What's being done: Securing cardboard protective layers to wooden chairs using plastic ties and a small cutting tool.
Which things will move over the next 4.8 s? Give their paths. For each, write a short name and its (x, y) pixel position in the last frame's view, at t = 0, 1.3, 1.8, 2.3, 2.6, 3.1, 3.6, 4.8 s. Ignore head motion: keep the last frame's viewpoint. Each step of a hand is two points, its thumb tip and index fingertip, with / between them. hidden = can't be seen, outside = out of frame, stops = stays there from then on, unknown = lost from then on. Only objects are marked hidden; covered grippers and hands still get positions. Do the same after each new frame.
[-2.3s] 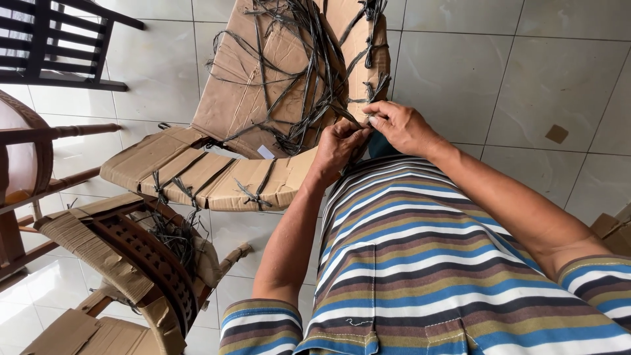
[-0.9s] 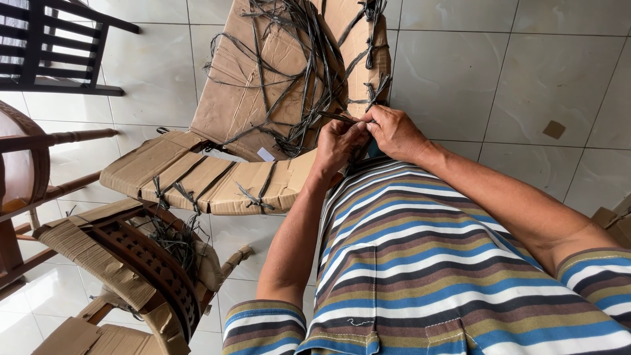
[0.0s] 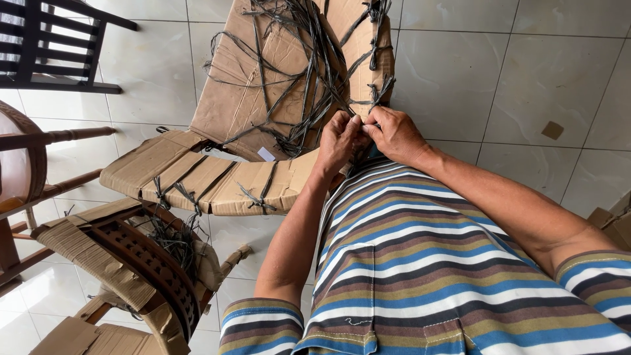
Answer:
dark gray plastic tie: (355, 117) (362, 121) (361, 125) (361, 125) (362, 126) (368, 135) (356, 154) (356, 154)
left hand: (358, 118)/(358, 123) (366, 136)/(361, 127) (367, 143)/(365, 139) (369, 140)/(364, 140) (369, 140)/(365, 143) (357, 155)/(353, 156) (351, 162)/(352, 165) (308, 172)/(305, 179)
right hand: (366, 126)/(368, 125) (373, 130)/(378, 133) (370, 128)/(372, 137) (370, 132)/(373, 138) (369, 130)/(373, 134) (376, 119)/(385, 122) (404, 120)/(408, 122) (458, 197)/(459, 191)

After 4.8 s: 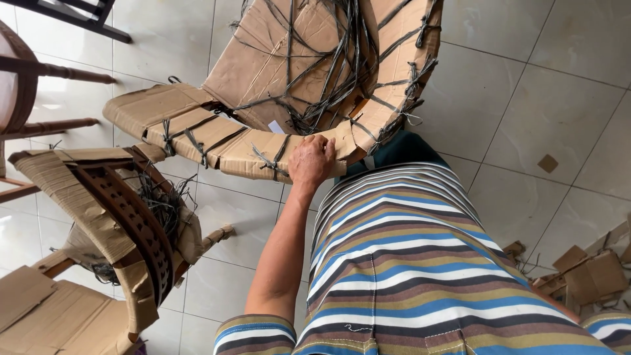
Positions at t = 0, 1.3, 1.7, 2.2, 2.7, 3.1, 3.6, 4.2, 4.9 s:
dark gray plastic tie: hidden hidden hidden hidden hidden (332, 92) (323, 73) (253, 57) (262, 132)
left hand: (333, 140)/(326, 148) (296, 188)/(291, 181) (247, 138)/(248, 136) (253, 133)/(255, 144) (248, 131)/(249, 138) (240, 131)/(242, 136) (247, 132)/(249, 136) (253, 135)/(250, 138) (236, 106)/(247, 104)
right hand: (463, 201)/(464, 196) (420, 74)/(426, 75) (428, 72)/(435, 81) (428, 56)/(427, 44) (346, 79)/(340, 73) (354, 86)/(345, 83) (327, 72)/(331, 70) (287, 83)/(289, 86) (285, 148)/(287, 152)

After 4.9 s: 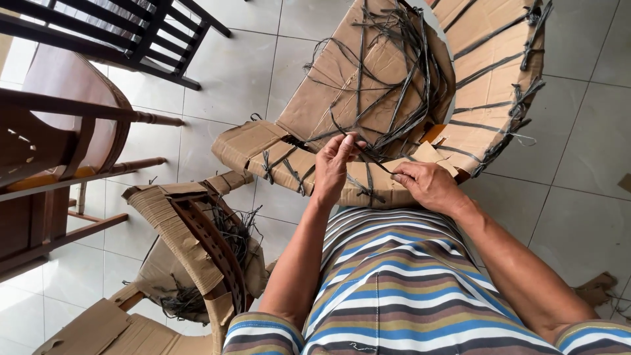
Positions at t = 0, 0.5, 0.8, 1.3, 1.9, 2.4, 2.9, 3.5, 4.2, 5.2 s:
dark gray plastic tie: (373, 160) (389, 152) (388, 146) (413, 142) (432, 165) (446, 192) (545, 329) (479, 242) (409, 149) (451, 180)
left hand: (352, 136)/(358, 134) (309, 122)/(321, 124) (264, 121)/(273, 121) (254, 126)/(262, 128) (439, 172)/(439, 184) (408, 162)/(405, 165) (428, 183)/(411, 182) (400, 174)/(384, 173) (415, 154)/(407, 165) (450, 157)/(448, 163)
right hand: (395, 175)/(394, 179) (464, 172)/(459, 181) (513, 166)/(507, 182) (572, 157)/(562, 166) (436, 165)/(428, 150) (509, 228)/(502, 224) (571, 304)/(573, 303) (432, 216)/(426, 219) (420, 191)/(417, 200) (466, 203)/(456, 208)

